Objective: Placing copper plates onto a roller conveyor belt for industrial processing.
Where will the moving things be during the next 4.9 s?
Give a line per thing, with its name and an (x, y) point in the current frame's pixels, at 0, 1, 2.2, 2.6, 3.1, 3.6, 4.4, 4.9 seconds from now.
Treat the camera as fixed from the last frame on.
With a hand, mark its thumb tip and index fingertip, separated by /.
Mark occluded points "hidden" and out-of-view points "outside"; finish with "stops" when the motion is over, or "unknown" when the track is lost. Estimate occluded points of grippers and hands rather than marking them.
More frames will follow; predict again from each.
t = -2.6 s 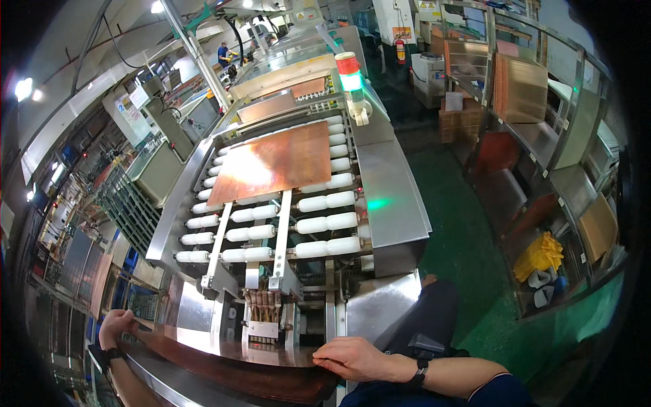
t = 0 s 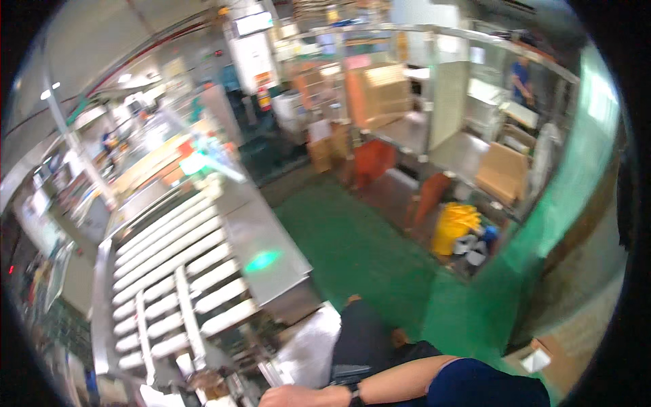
copper plate: hidden hidden hidden outside outside outside (159, 348) (159, 348)
right hand: outside outside outside outside (286, 405)/(263, 405) outside outside outside

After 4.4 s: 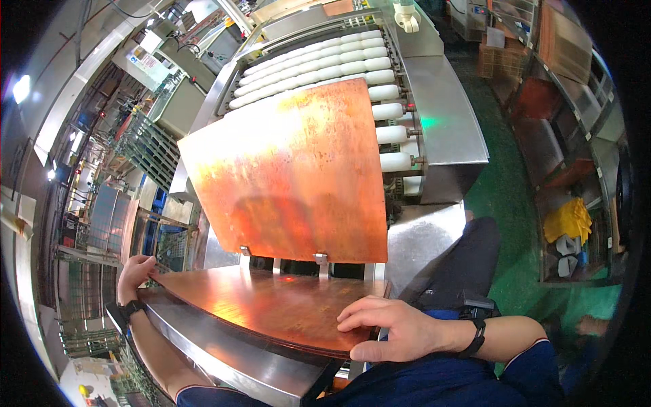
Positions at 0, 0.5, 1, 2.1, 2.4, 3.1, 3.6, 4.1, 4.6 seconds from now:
copper plate: (270, 303) (264, 300) (247, 291) (248, 287) hidden hidden hidden hidden hidden
right hand: (352, 358)/(343, 330) (351, 333)/(341, 317) (357, 313)/(354, 305) (347, 304)/(344, 287) (351, 299)/(348, 288) (356, 297)/(347, 291) (357, 295)/(347, 289) (355, 300)/(356, 295) (359, 303)/(358, 298)

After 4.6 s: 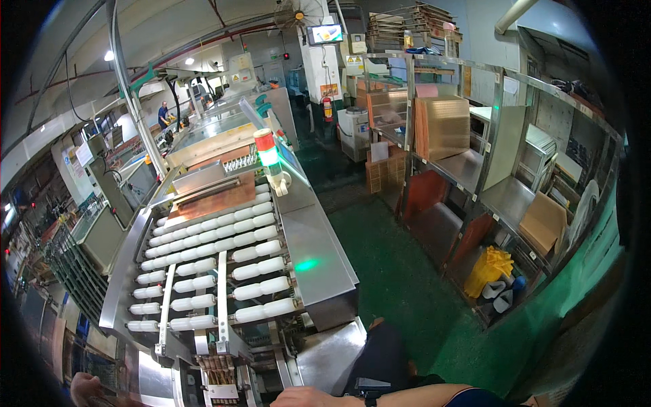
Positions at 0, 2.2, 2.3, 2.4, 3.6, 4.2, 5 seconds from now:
copper plate: hidden outside outside (191, 404) (179, 399) (195, 397) (180, 330)
right hand: outside outside outside outside/(288, 402) (308, 398)/(289, 395) (306, 402)/(289, 398) outside

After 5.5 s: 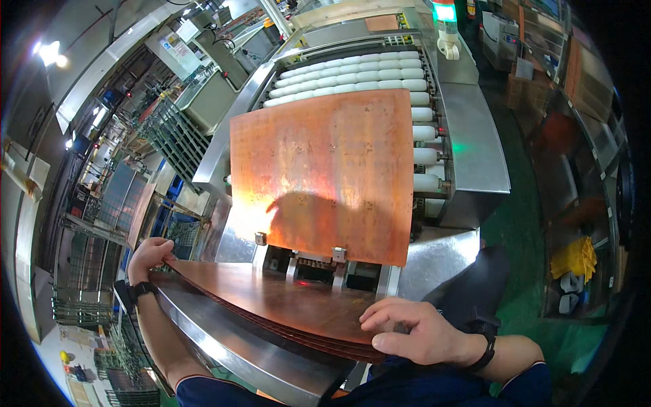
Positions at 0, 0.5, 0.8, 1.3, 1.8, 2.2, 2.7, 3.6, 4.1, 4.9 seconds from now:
copper plate: (277, 299) (272, 283) (272, 285) (279, 280) (275, 289) (288, 277) (288, 280) (280, 288) (278, 285) (273, 284)
left hand: (171, 242)/(171, 251) (171, 239)/(173, 247) (172, 240)/(172, 250) (170, 241)/(172, 252) (175, 238)/(173, 252) (176, 247)/(176, 235) (176, 244)/(176, 238) (173, 244)/(174, 248) (170, 243)/(172, 247) (169, 242)/(169, 253)
right hand: (374, 344)/(366, 330) (385, 316)/(379, 308) (383, 327)/(380, 307) (381, 311)/(380, 301) (393, 303)/(392, 296) (396, 297)/(397, 292) (395, 299)/(395, 293) (384, 315)/(383, 306) (383, 312)/(380, 303) unknown

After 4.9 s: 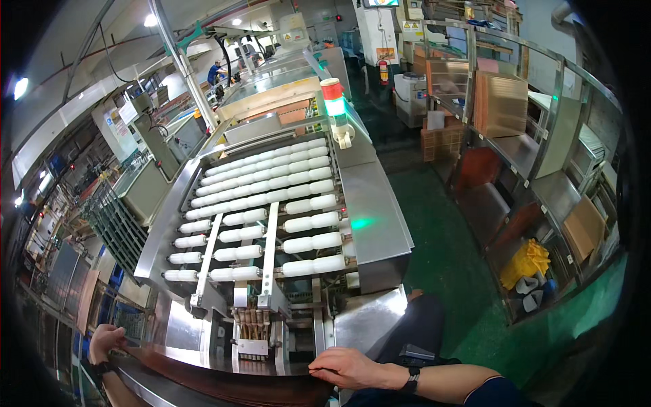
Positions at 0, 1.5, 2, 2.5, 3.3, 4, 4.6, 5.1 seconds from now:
copper plate: (219, 366) (222, 362) (225, 357) (231, 364) (237, 365) (238, 277) stops
copper plate: hidden hidden hidden hidden hidden (234, 376) (217, 367) (210, 361)

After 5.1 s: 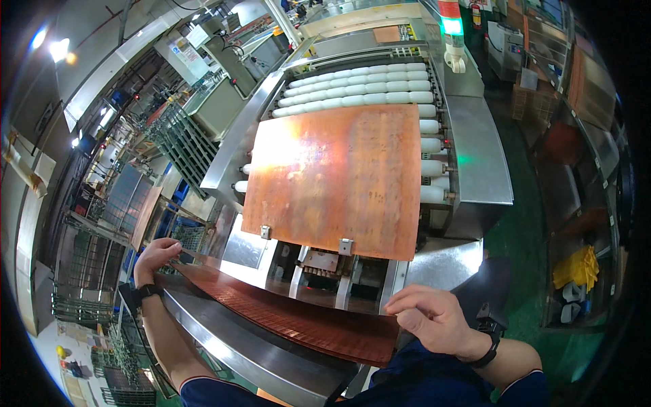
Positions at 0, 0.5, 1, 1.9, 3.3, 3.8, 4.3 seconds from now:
right hand: (398, 321)/(392, 313) (381, 316)/(383, 309) (385, 317)/(385, 310) (387, 311)/(386, 303) stops

